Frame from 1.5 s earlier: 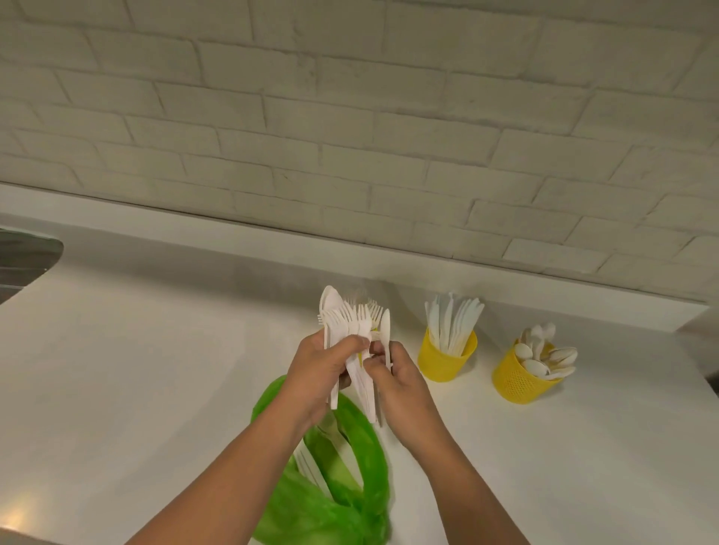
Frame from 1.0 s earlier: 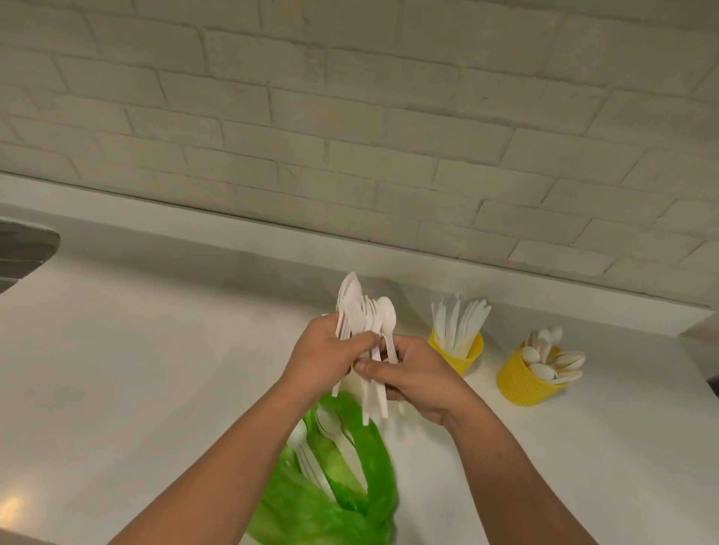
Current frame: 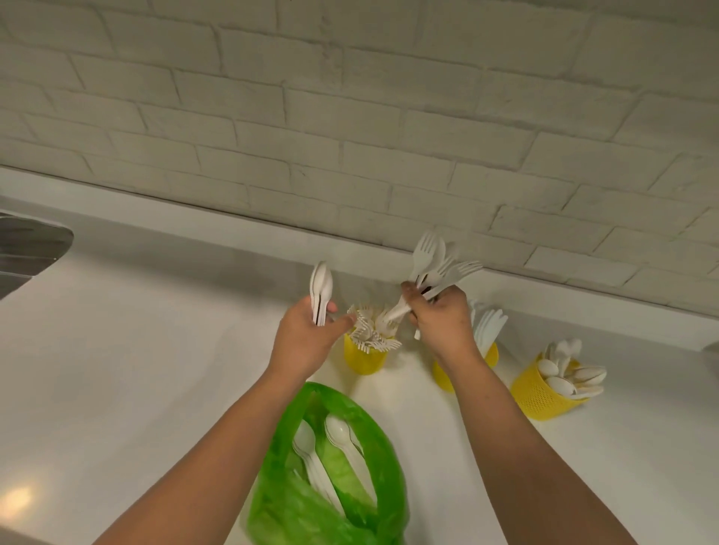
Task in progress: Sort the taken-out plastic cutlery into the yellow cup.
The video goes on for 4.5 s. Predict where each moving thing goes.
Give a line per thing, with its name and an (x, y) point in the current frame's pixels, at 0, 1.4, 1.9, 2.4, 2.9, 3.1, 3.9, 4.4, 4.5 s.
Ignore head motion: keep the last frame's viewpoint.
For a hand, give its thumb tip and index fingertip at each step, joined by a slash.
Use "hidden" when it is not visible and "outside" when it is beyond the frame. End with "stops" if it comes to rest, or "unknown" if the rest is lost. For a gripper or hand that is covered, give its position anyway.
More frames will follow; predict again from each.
small bunch of white plastic spoons: (321, 298) (352, 283) (346, 285) (355, 308) (332, 308) (332, 307) (350, 318) (400, 331) (425, 339)
small bunch of white plastic forks: (427, 281) (380, 317) (376, 328) hidden hidden hidden hidden hidden hidden
left hand: (353, 313)/(333, 314) (366, 276)/(362, 309) (359, 296)/(360, 298) (368, 324)/(368, 316) (356, 311)/(352, 315) (346, 306)/(345, 319) (362, 310)/(368, 334) (408, 320)/(424, 333) (430, 325)/(444, 343)
right hand: (407, 286)/(412, 304) (374, 315)/(379, 314) (398, 285)/(402, 278) (385, 297)/(374, 297) (367, 310)/(383, 295) (373, 303)/(391, 293) (388, 300)/(391, 300) (419, 354)/(419, 339) (433, 354)/(435, 335)

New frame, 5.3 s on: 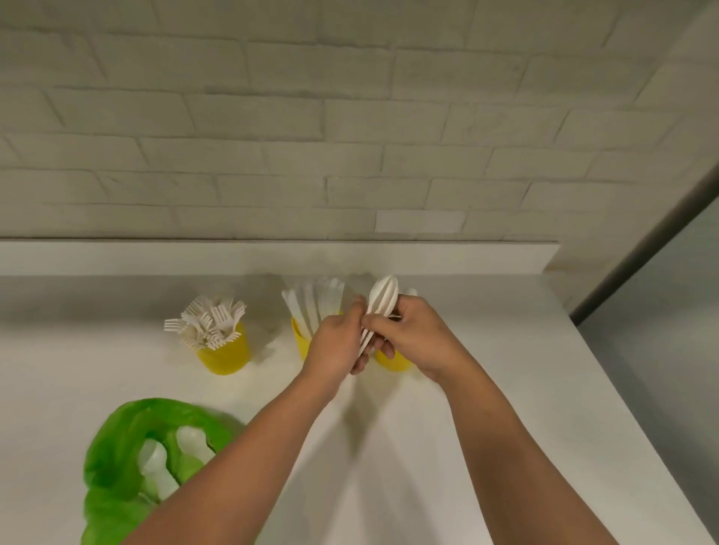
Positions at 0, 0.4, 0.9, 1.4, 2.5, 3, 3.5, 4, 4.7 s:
green plastic bag: (146, 466) (146, 466) (146, 466) (146, 466) (146, 466) (178, 507) (179, 508) (185, 502) (174, 514)
small bunch of white plastic spoons: (379, 312) (422, 285) (427, 290) (407, 319) hidden hidden hidden hidden hidden
bunch of white plastic cutlery, mostly spoons: (172, 461) (172, 461) (172, 461) (172, 461) (172, 461) (172, 461) (172, 461) (172, 461) (163, 482)
left hand: (361, 296)/(379, 339) (376, 299)/(379, 313) (403, 344)/(387, 310) (413, 341)/(390, 303) (301, 387)/(305, 373) (147, 500)/(150, 474) (139, 524)/(118, 493) (132, 542)/(148, 463) (152, 514)/(153, 483)
right hand: (366, 321)/(365, 326) (418, 278)/(418, 291) (421, 291)/(424, 293) (396, 301)/(396, 272) (310, 361)/(299, 340) (210, 474)/(210, 467) (219, 475)/(229, 431) (213, 466)/(214, 422) (162, 508)/(193, 462)

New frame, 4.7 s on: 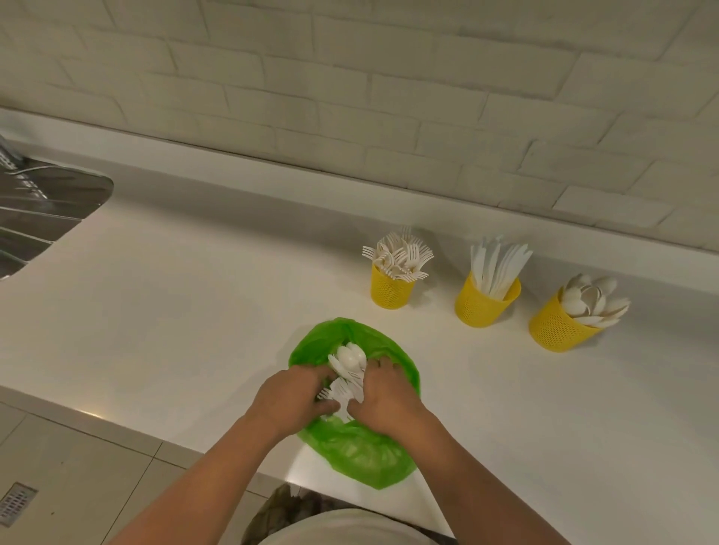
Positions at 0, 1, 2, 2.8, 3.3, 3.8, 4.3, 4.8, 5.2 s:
green plastic bag: (357, 407) (350, 404) (358, 403) (355, 404) (351, 401) (350, 381) (354, 376) stops
bunch of white plastic cutlery, mostly spoons: (347, 380) (355, 374) (358, 372) (352, 373) (363, 371) (446, 305) (405, 324) (484, 272) (481, 270)
left hand: (340, 401)/(336, 378) (310, 418)/(318, 397) (339, 423)/(345, 402) (334, 401)/(331, 370) (328, 399)/(323, 347) (329, 397)/(327, 343) (413, 246)/(423, 239) (472, 276)/(502, 275) (534, 272)/(526, 277)
right hand: (348, 400)/(366, 372) (357, 407)/(371, 369) (368, 396)/(371, 366) (360, 394)/(364, 376) (360, 399)/(367, 375) (419, 308)/(423, 312) (379, 340)/(385, 341) (455, 277)/(464, 265) (482, 310)/(475, 281)

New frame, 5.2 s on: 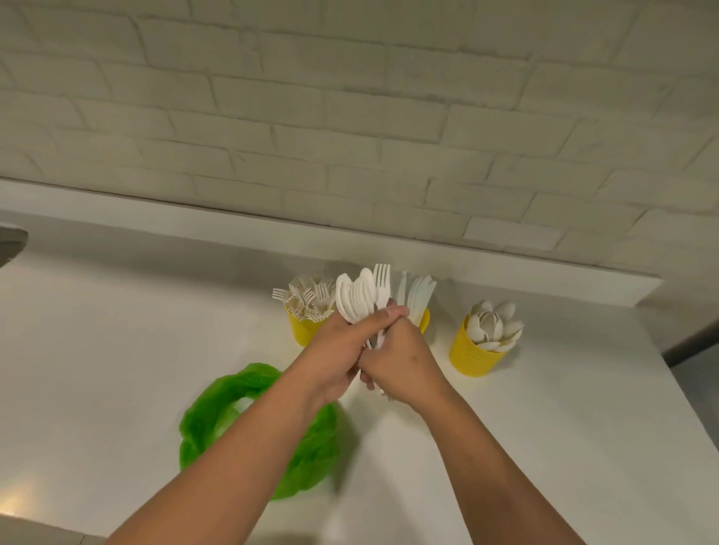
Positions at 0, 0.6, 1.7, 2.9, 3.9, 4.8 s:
bunch of white plastic cutlery, mostly spoons: (365, 309) (383, 305) (369, 315) (366, 308) (381, 311) (381, 307)
bunch of white plastic forks: hidden hidden hidden (451, 284) (413, 303) (440, 305)
left hand: (402, 311)/(404, 313) (401, 303)/(414, 305) (359, 293)/(401, 316) (359, 287)/(381, 300) (395, 309)/(407, 301) (412, 312)/(408, 298)
right hand: (364, 349)/(357, 321) (398, 327)/(399, 294) (382, 330)/(380, 331) (440, 281)/(432, 298) (397, 312)/(400, 315) (424, 307)/(412, 307)

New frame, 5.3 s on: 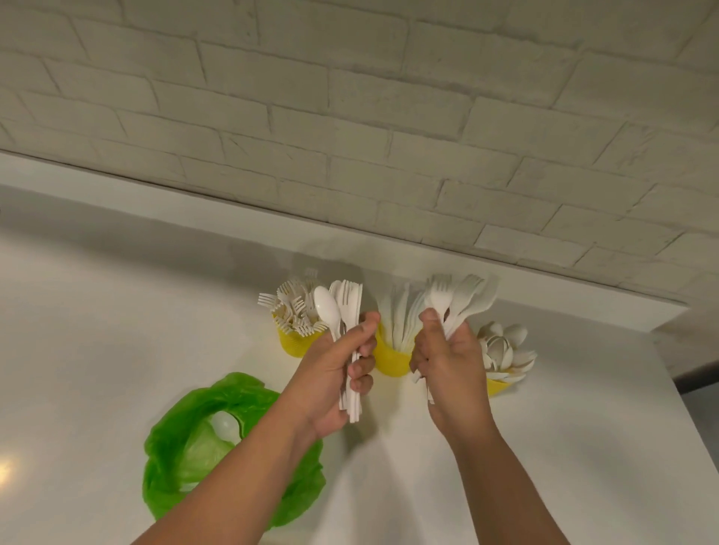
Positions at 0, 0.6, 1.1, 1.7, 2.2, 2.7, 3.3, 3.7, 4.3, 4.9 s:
bunch of white plastic cutlery, mostly spoons: (344, 335) (344, 343) (340, 347) (360, 351) (353, 350) (291, 356) (235, 320) (246, 309) stops
bunch of white plastic forks: (452, 315) (393, 321) (420, 310) (421, 296) (415, 305) (411, 263) (367, 274) (359, 273) (367, 269) (368, 273)
left hand: (381, 323)/(382, 316) (368, 340)/(385, 338) (371, 369)/(382, 335) (369, 389)/(372, 376) (373, 367)/(368, 373) (322, 361)/(327, 349) (267, 316)/(249, 319) (271, 317)/(262, 314) (276, 314)/(270, 308) (275, 311)/(268, 309)
right hand: (429, 310)/(422, 327) (370, 340)/(367, 351) (387, 319)/(387, 324) (387, 305)/(389, 316) (384, 306)/(376, 317) (402, 258)/(394, 271) (338, 251)/(339, 276) (331, 257)/(326, 269) (354, 245)/(345, 268) (357, 249)/(345, 270)

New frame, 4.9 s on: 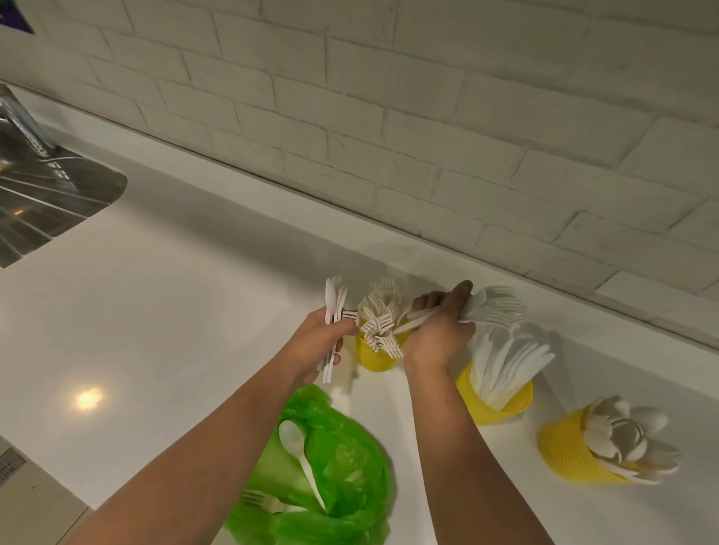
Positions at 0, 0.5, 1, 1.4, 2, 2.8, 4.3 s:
bunch of white plastic cutlery, mostly spoons: (334, 321) (335, 321) (337, 318) (336, 318) (337, 317) (413, 372) (702, 465)
bunch of white plastic forks: (470, 310) (443, 318) (424, 313) (418, 311) (394, 316) hidden hidden
left hand: (359, 331)/(351, 326) (356, 329)/(350, 326) (360, 319)/(356, 317) (359, 318)/(358, 316) (363, 312)/(355, 317) (442, 430)/(407, 429) (616, 483)/(595, 412)
right hand: (461, 280)/(444, 302) (420, 298)/(426, 301) (399, 307)/(421, 304) (393, 322)/(431, 282) (400, 318)/(413, 289) (391, 357)/(369, 346) (653, 437)/(699, 467)

